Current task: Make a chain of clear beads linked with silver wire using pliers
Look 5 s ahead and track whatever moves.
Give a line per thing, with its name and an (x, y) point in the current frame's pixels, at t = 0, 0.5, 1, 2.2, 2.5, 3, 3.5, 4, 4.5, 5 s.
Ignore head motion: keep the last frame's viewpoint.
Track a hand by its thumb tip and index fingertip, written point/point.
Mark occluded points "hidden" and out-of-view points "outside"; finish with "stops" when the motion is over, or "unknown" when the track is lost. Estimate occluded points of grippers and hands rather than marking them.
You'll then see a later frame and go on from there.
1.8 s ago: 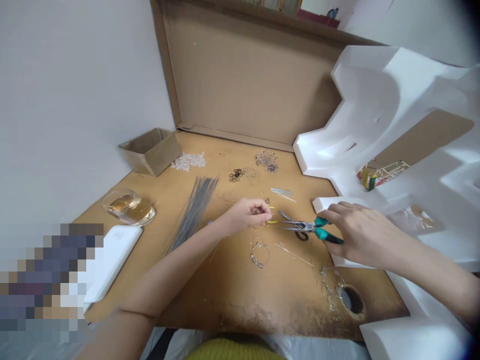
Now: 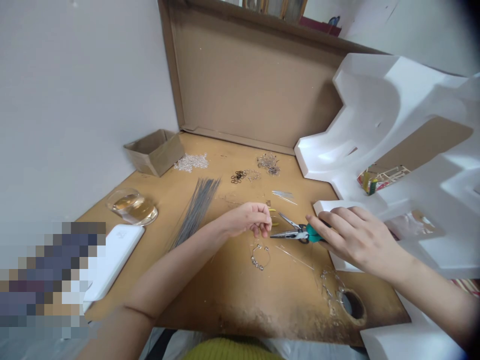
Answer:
green-handled needle-nose pliers: (307, 234) (308, 235) (308, 236) (294, 251) stops
chain of clear beads and silver wire: (259, 259) (259, 259) (259, 259) (259, 259) (259, 259) (259, 259) (263, 243) (263, 229) stops
short silver wire link with clear bead: (269, 235) (270, 234) (276, 225) (277, 235) (278, 235) (286, 217) (290, 208) (279, 214) (272, 218) (276, 218)
left hand: (272, 222)/(267, 223) (274, 222)/(269, 224) (271, 225)/(270, 230) (273, 237)/(271, 239) (276, 234)/(272, 237) (262, 241)/(260, 244) (269, 227)/(266, 231) (272, 211)/(267, 216) (272, 212)/(268, 219) (274, 213)/(271, 219)
right hand: (326, 228)/(311, 219) (323, 235)/(312, 225) (321, 245)/(311, 231) (283, 237)/(277, 234) (282, 236)/(279, 237) (288, 214)/(288, 216) (291, 209)/(290, 210) (284, 217)/(281, 217) (280, 221)/(276, 221) (282, 217)/(281, 218)

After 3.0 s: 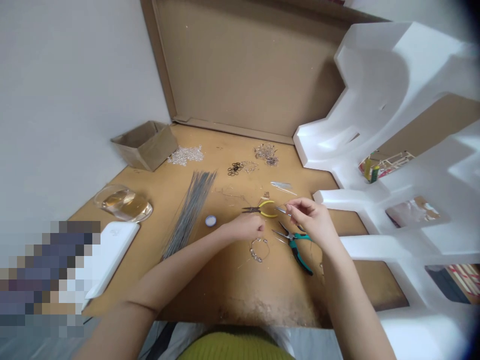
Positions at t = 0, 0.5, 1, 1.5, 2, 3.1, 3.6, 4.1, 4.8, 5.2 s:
chain of clear beads and silver wire: (259, 252) (260, 236) (259, 223) (258, 225) (259, 223) (255, 220) stops
short silver wire link with clear bead: (284, 208) (288, 199) (276, 205) (269, 210) (273, 210) (263, 209) (260, 213) (262, 210) stops
left hand: (260, 233)/(259, 237) (267, 219)/(264, 223) (268, 202)/(263, 208) (269, 204)/(265, 211) (271, 205)/(268, 211) (255, 202)/(255, 205) (256, 204)/(257, 208) (261, 203)/(259, 208) (258, 199)/(257, 204) (257, 199)/(257, 204)
right hand: (286, 205)/(286, 208) (289, 200)/(288, 201) (282, 208)/(278, 208) (277, 213)/(273, 213) (279, 208)/(279, 210) (266, 211)/(267, 211) (265, 215)/(265, 213) (266, 214)/(266, 212) (264, 206)/(266, 208) (264, 211)/(265, 210)

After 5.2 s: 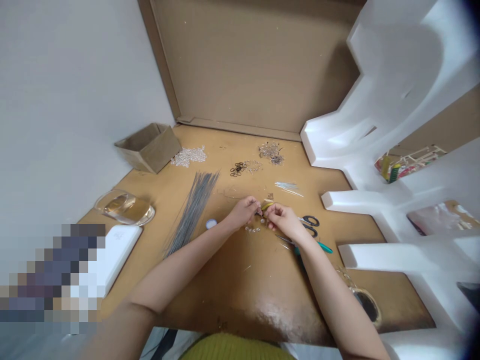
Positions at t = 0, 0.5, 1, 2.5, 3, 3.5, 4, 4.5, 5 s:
chain of clear beads and silver wire: (254, 226) (255, 224) (260, 225) (266, 227) (267, 227) (267, 227) (267, 228) (263, 221) (260, 218)
left hand: (259, 203)/(259, 208) (261, 200)/(260, 207) (266, 200)/(266, 208) (270, 208)/(269, 209) (269, 209)/(269, 209) (269, 208)/(269, 213) (272, 211)/(268, 216) (263, 200)/(259, 206) (261, 198)/(256, 204)
right hand: (266, 216)/(267, 215) (266, 211)/(269, 213) (277, 210)/(274, 208) (280, 212)/(273, 208) (281, 211)/(274, 207) (281, 209)/(273, 205) (281, 209)/(274, 204) (305, 263)/(304, 233) (315, 259)/(307, 241)

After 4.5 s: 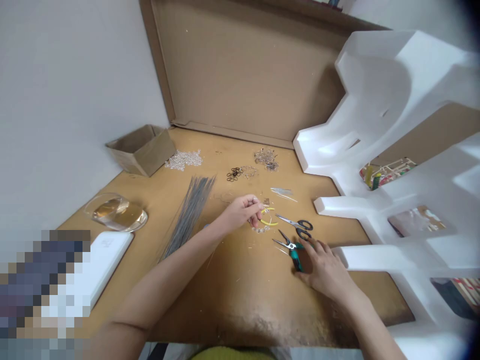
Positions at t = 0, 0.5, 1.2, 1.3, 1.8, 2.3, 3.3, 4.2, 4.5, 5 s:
green-handled needle-nose pliers: (295, 249) (301, 246) (297, 253) (297, 254) (296, 252) (298, 248) (297, 250) (298, 251) (310, 247) (307, 242)
chain of clear beads and silver wire: (263, 225) (261, 222) (263, 229) (262, 230) (265, 229) (265, 226) (266, 229) (272, 229) (268, 232) (268, 238)
left hand: (264, 205)/(260, 210) (263, 203)/(258, 208) (263, 209)/(259, 215) (263, 209)/(259, 215) (263, 210)/(261, 214) (265, 209)/(262, 214) (266, 212)/(263, 217) (268, 210)/(267, 218) (271, 212)/(269, 218) (274, 214)/(273, 223)
right hand: (301, 266)/(300, 237) (311, 261)/(303, 244) (304, 268)/(294, 255) (303, 268)/(294, 256) (302, 265)/(295, 258) (306, 263)/(303, 261) (303, 262)/(298, 257) (301, 263)/(302, 265) (314, 259)/(307, 248) (319, 254)/(307, 236)

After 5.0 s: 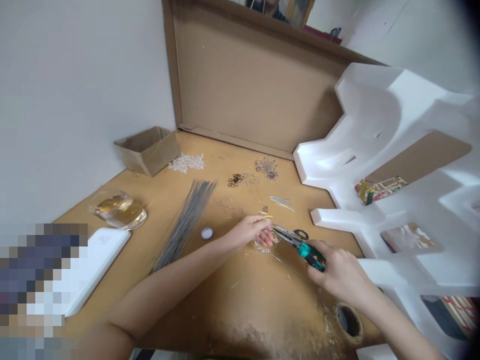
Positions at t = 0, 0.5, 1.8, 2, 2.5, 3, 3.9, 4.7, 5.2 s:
green-handled needle-nose pliers: (305, 250) (307, 252) (308, 255) (309, 256) (313, 261) (314, 266) (308, 264) (312, 268) (312, 267)
chain of clear beads and silver wire: (266, 245) (268, 249) (268, 254) (268, 256) (271, 253) (271, 259) (269, 263) (272, 263) (273, 264)
left hand: (274, 221)/(271, 230) (279, 227)/(275, 238) (275, 233)/(269, 238) (276, 235)/(271, 242) (278, 233)/(274, 243) (279, 239)/(273, 246) (282, 238)/(275, 249) stops
right hand: (315, 264)/(304, 246) (317, 265)/(309, 248) (317, 270)/(309, 248) (318, 270)/(310, 248) (319, 277)/(311, 255) (321, 283)/(313, 261) (317, 276)/(312, 254) (322, 282)/(315, 260) (321, 280)/(315, 258)

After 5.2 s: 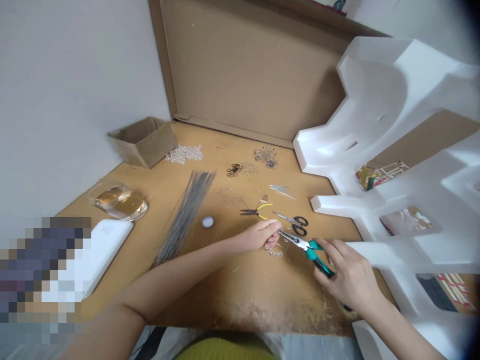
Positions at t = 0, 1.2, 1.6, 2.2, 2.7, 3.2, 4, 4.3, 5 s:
chain of clear beads and silver wire: (274, 248) (273, 228) (274, 228) (278, 240) (277, 240) (278, 240) stops
left hand: (283, 224)/(274, 234) (277, 232)/(280, 231) (277, 230)/(281, 231) (282, 230)/(282, 233) (282, 227)/(281, 230) (281, 227)/(280, 229) (282, 226)/(282, 228) stops
right hand: (320, 261)/(315, 241) (328, 269)/(320, 251) (328, 269)/(321, 251) (325, 267)/(323, 244) (317, 264)/(320, 245) (317, 266)/(320, 243) (319, 266)/(321, 244) (318, 266)/(319, 244) (315, 261)/(316, 241)

